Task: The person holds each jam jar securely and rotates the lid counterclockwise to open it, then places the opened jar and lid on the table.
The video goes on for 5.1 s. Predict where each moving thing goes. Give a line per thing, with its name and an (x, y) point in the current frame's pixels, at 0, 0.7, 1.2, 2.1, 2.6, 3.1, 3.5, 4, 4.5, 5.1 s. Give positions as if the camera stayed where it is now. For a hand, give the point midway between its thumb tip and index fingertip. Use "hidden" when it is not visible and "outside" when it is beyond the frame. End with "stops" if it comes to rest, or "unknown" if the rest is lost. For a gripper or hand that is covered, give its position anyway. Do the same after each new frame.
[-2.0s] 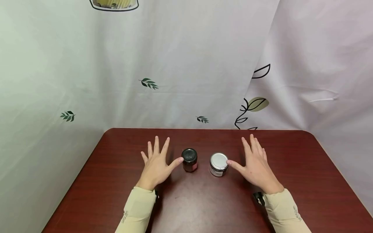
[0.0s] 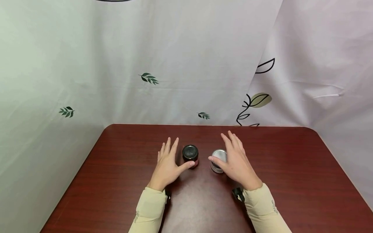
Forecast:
left hand: (183, 151) (186, 154) (187, 155) (187, 154) (187, 155) (186, 156) (187, 157) (187, 157) (186, 155) (186, 154)

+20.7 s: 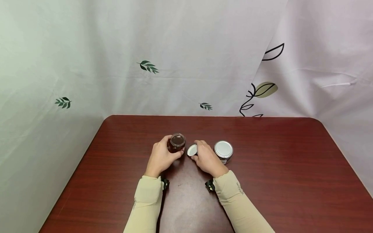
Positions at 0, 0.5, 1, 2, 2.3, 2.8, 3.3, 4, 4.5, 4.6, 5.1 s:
left hand: (175, 144) (175, 144) (174, 144) (173, 145) (172, 146) (171, 146) (170, 143) (168, 138) (168, 137) unknown
right hand: (190, 150) (190, 150) (191, 152) (191, 153) (191, 153) (191, 152) (191, 152) (192, 147) (195, 145) (195, 145) (199, 144)

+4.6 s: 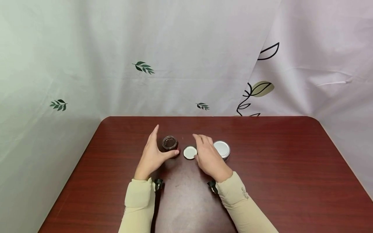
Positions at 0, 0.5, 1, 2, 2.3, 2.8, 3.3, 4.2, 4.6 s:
right hand: (192, 145) (196, 144) (200, 144) (209, 143) (210, 143) (212, 146) (213, 147) stops

